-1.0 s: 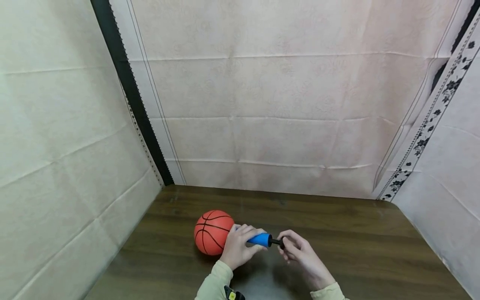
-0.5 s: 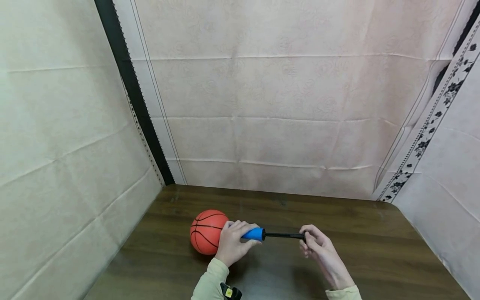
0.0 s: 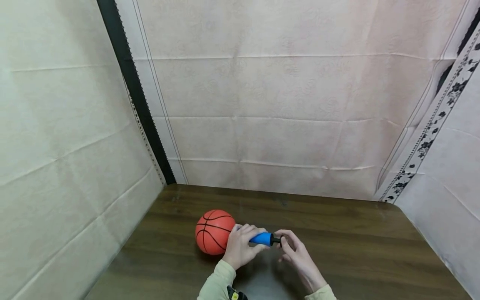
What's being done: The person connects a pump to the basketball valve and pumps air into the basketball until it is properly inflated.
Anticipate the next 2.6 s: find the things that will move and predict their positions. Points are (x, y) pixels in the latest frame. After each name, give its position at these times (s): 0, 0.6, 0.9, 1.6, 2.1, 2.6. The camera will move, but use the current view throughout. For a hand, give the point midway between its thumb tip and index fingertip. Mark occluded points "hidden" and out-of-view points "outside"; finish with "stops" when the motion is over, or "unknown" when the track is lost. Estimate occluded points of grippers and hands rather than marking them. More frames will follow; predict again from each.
blue hand pump: (259, 238) (263, 244) (261, 245) (264, 250) (288, 250) (311, 251)
left hand: (267, 240) (238, 224) (229, 223) (230, 221) (221, 218) (222, 214)
right hand: (275, 235) (270, 243) (268, 246) (272, 253) unknown

